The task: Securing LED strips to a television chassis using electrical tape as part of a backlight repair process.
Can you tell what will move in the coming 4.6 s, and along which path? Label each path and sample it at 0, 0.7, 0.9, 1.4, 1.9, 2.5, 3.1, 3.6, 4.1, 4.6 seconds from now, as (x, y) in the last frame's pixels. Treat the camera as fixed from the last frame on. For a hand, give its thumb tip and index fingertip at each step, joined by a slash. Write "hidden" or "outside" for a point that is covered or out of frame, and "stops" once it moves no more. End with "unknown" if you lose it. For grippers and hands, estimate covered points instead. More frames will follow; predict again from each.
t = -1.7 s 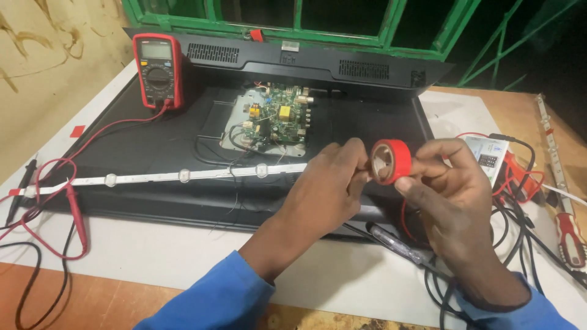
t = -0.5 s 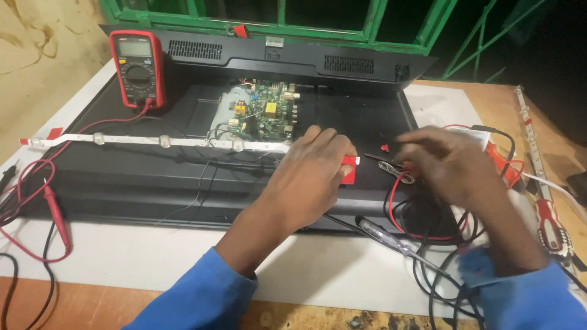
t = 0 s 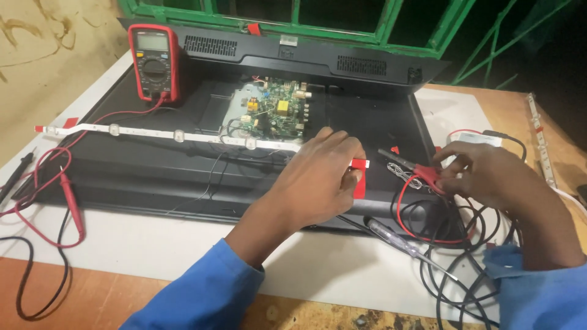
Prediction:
white LED backlight strip with wires: (216, 139) (214, 139) (215, 140) (218, 143) (219, 140) (218, 142) (221, 150) (220, 147) (227, 143) (297, 149)
roll of red electrical tape: (358, 182) (352, 178) (352, 180) (355, 182) (358, 175) (363, 160) (350, 152) (365, 162) stops
red-handled scissors: (420, 171) (413, 186) (410, 184) (410, 183) (417, 178) (406, 174) (404, 179) (411, 144) (381, 154) (378, 150)
left hand: (346, 172)/(352, 171) (339, 175)/(352, 163) (336, 180)/(351, 166) (343, 182)/(356, 169) (328, 166)/(350, 168) (380, 175)/(345, 169) (377, 175)/(356, 165) (376, 170)/(350, 166) (376, 168)/(366, 166) (439, 265)/(436, 257)
right hand: (441, 185)/(437, 165) (438, 209)/(421, 176) (434, 205)/(415, 179) (433, 200)/(415, 177) (439, 194)/(427, 176) (422, 191)/(416, 177) (421, 192)/(411, 181) (423, 162)/(419, 152) (401, 143)/(399, 156) (383, 201)/(358, 200)

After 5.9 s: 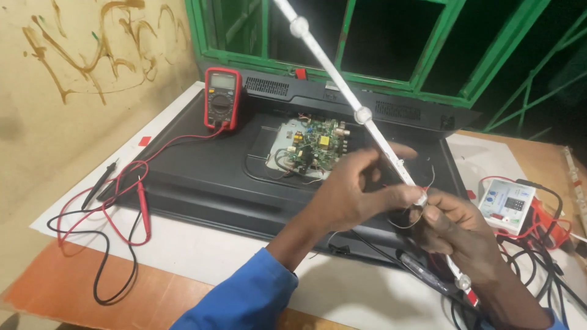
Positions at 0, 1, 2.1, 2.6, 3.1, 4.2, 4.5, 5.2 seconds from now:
white LED backlight strip with wires: (394, 162) (420, 140) (438, 159) (430, 174) (418, 182) (435, 181) (431, 183) (404, 201)
left hand: (412, 190)/(415, 159) (357, 123)/(354, 157) (398, 178)/(368, 188) (407, 203)/(418, 186) (399, 157)/(390, 161) (396, 167)/(397, 175) (388, 172)/(386, 181) (391, 181)/(387, 187)
right hand: (428, 212)/(414, 222) (431, 192)/(436, 168) (432, 187)/(440, 189) (441, 180)/(427, 203) (425, 191)/(411, 196) (434, 192)/(429, 176) (433, 189)/(432, 191) (410, 207)/(408, 202)

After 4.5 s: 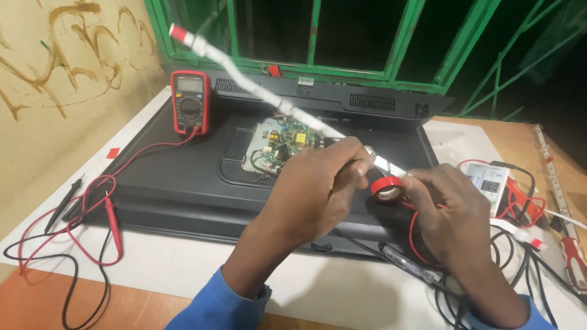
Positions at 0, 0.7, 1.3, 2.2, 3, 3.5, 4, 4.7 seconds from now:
white LED backlight strip with wires: (404, 174) (380, 194) (378, 212) (369, 223) (387, 200) (356, 165) (356, 174) (374, 213)
left hand: (357, 167)/(357, 177) (363, 175)/(360, 182) (361, 184)/(356, 195) (354, 205)/(370, 203) (386, 212)/(375, 212) (358, 161)/(362, 187) (361, 171)/(346, 193) (396, 214)/(381, 222)
right hand: (407, 179)/(407, 181) (388, 199)/(385, 195) (389, 214)/(377, 208) (371, 231)/(359, 210) (399, 210)/(390, 204) (394, 199)/(408, 164) (390, 209)/(375, 216) (410, 186)/(422, 195)

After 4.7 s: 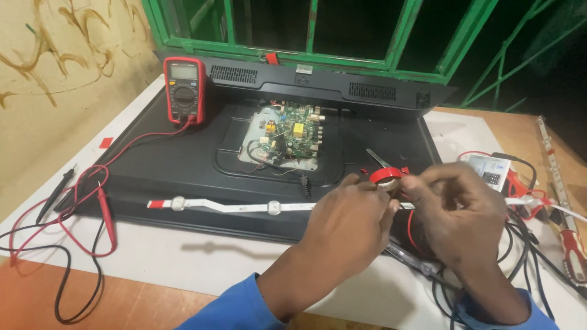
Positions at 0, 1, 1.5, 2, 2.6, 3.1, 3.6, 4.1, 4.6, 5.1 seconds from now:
white LED backlight strip with wires: (371, 205) (367, 189) (371, 195) (372, 205) (367, 190) (362, 187) (359, 185) (357, 181) (358, 182) (358, 188)
left hand: (393, 206)/(378, 214) (380, 167)/(361, 182) (383, 178)/(362, 187) (390, 182)/(366, 196) (373, 174)/(365, 192) (367, 169)/(355, 202) (364, 170)/(350, 198) (363, 165)/(345, 204) (360, 179)/(352, 202) (363, 193)/(364, 192)
right hand: (408, 177)/(421, 187) (390, 197)/(376, 190) (383, 198)/(366, 177) (385, 202)/(366, 203) (379, 201)/(378, 211) (375, 204)/(372, 207) (376, 207)/(373, 206) (375, 208)/(374, 213) (384, 204)/(379, 206) (389, 200)/(382, 200)

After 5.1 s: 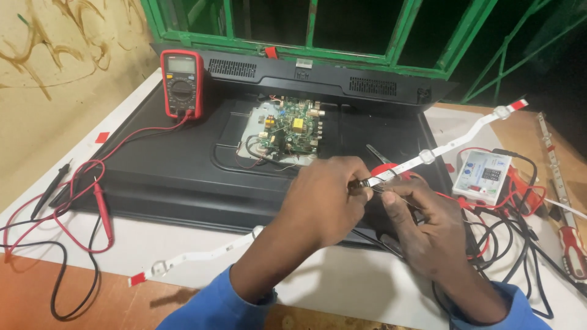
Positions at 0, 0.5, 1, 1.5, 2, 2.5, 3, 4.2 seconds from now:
white LED backlight strip with wires: (358, 185) (370, 193) (380, 196) (366, 172) (343, 147) (345, 153) (361, 168) (366, 170)
roll of red electrical tape: (386, 175) (386, 175) (386, 175) (386, 175) (385, 175) (389, 182) (403, 197) (396, 197)
left hand: (363, 190)/(364, 189) (366, 204)/(360, 196) (389, 202)/(382, 195) (379, 176)/(381, 169) (363, 153)/(356, 156) (361, 162)/(355, 164) (366, 174)/(375, 174) (377, 166)/(364, 184)
right hand: (389, 197)/(382, 197) (390, 194)/(389, 187) (393, 179)/(402, 175) (470, 152)/(473, 139) (390, 185)/(399, 153) (379, 194)/(387, 168) (383, 194)/(376, 193) (431, 216)/(411, 190)

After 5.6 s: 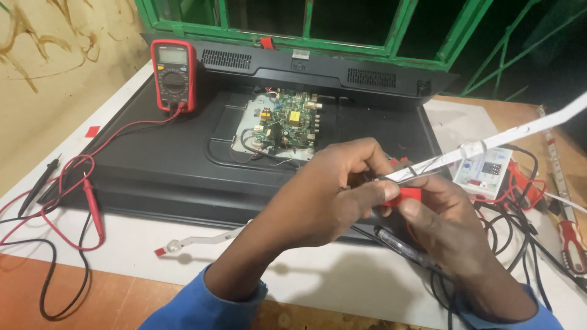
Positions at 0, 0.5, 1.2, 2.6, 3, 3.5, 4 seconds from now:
white LED backlight strip with wires: (371, 183) (377, 182) (363, 185) (373, 195) (368, 188) (373, 191) (360, 167)
roll of red electrical tape: (402, 196) (407, 202) (378, 209) hidden hidden (384, 212) (377, 192)
left hand: (396, 188)/(385, 191) (392, 193)/(384, 195) (371, 190)/(362, 196) (370, 203)/(371, 196) (371, 193)/(367, 191) (374, 198)/(369, 196) (372, 174)/(361, 172)
right hand: (404, 205)/(393, 190) (442, 201)/(392, 196) (383, 212)/(367, 215) (382, 220)/(388, 240) (380, 216)/(365, 220) (388, 225)/(392, 238) (377, 211)/(358, 196)

